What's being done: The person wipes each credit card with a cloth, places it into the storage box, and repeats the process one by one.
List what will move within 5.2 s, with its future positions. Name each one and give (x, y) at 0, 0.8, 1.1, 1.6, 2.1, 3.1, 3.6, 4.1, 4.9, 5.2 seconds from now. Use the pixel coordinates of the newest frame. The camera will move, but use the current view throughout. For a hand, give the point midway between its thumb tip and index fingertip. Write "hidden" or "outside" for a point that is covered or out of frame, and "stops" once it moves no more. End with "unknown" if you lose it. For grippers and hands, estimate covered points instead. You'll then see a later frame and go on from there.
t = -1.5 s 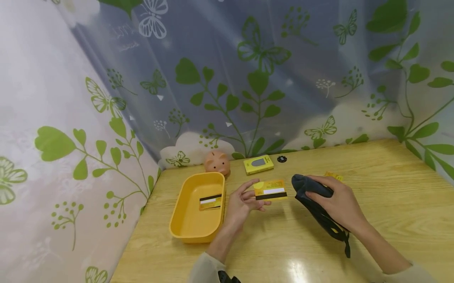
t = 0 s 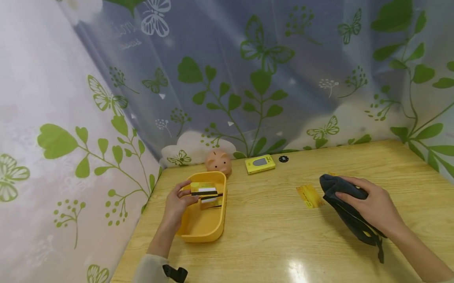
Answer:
dark gray cloth: (346, 206) (346, 207) (346, 206) (347, 207) (347, 207) (344, 202) (339, 196) stops
yellow credit card: (204, 190) (210, 200) stops
left hand: (197, 186) (202, 195) (202, 195) (201, 192) (207, 183) (282, 184) (303, 189) (303, 190) (297, 196) (297, 196)
right hand: (332, 183) (332, 184) (332, 184) (334, 184) (334, 183) (334, 177) (329, 173) unknown

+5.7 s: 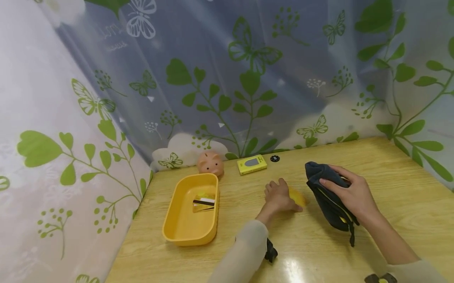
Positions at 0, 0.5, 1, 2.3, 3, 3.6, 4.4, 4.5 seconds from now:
dark gray cloth: (328, 194) (330, 195) (334, 194) (302, 197) (284, 195) (288, 194) (308, 184) (311, 182)
yellow credit card: (296, 199) (295, 198) (294, 198) (277, 181) (270, 180) (264, 179) (269, 176) (270, 176)
left hand: (289, 193) (287, 192) (286, 192) (276, 179) (267, 176) (266, 177) (260, 175) (261, 176)
right hand: (319, 171) (321, 171) (324, 171) (293, 176) (273, 176) (277, 175) (296, 163) (299, 160)

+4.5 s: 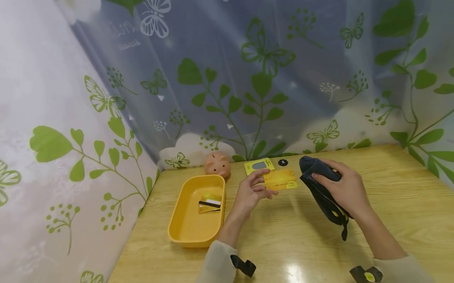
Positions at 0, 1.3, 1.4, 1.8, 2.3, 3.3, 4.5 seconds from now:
dark gray cloth: (322, 188) (297, 201) (299, 201) (309, 197) (312, 192) (297, 202) (320, 189)
yellow credit card: (280, 180) (274, 183) (273, 183) (279, 180) (278, 179) (271, 183) (279, 176)
right hand: (311, 166) (286, 181) (288, 179) (297, 174) (301, 169) (286, 180) (310, 166)

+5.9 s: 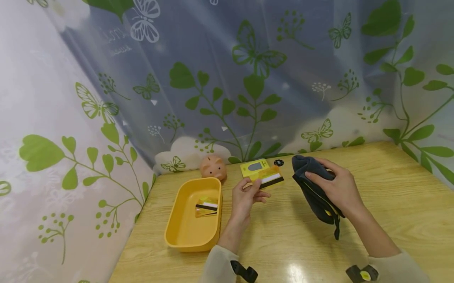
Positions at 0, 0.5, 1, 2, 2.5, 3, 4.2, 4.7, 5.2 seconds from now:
dark gray cloth: (315, 188) (314, 188) (311, 189) (285, 208) (290, 206) (301, 199) (292, 201) (287, 205) (293, 202)
yellow credit card: (267, 177) (266, 176) (270, 177) hidden hidden (272, 183) (268, 186) stops
left hand: (258, 180) (258, 175) (262, 179) (271, 183) stops
right hand: (305, 164) (304, 164) (300, 167) (272, 188) (279, 183) (289, 176) (281, 178) (276, 183) (282, 179)

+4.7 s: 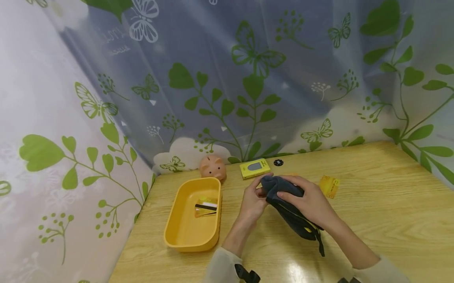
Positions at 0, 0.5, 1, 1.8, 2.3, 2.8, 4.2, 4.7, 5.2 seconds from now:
dark gray cloth: (287, 204) (292, 202) (301, 197) (305, 192) (286, 205) (290, 204) (317, 190) (329, 187) (343, 191)
yellow credit card: (267, 184) (267, 183) (272, 182) (273, 181) hidden hidden (273, 180) (255, 172) (218, 178)
left hand: (272, 183) (271, 182) (269, 179) (267, 179) (270, 184) (270, 183) (264, 178) (247, 172) (213, 176)
right hand: (276, 182) (281, 179) (290, 174) (295, 169) (275, 183) (278, 182) (305, 166) (318, 162) (330, 166)

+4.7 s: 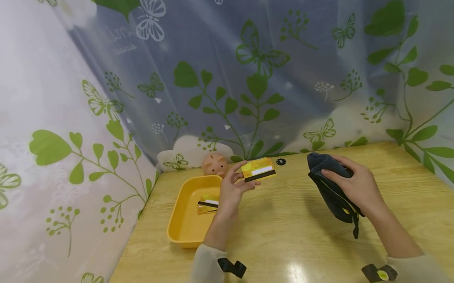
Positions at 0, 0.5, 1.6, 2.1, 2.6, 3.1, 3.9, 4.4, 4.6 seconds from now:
dark gray cloth: (331, 186) (345, 190) (348, 195) (350, 196) (350, 196) (351, 197) (356, 197) (364, 197) (366, 197)
yellow credit card: (258, 170) (222, 175) (203, 195) (207, 202) (208, 205) stops
left hand: (250, 170) (216, 174) (197, 192) (200, 197) (200, 200) (199, 197) (211, 182) (248, 178) (263, 179)
right hand: (320, 161) (333, 165) (336, 169) (338, 169) (338, 169) (339, 169) (344, 170) (353, 170) (356, 170)

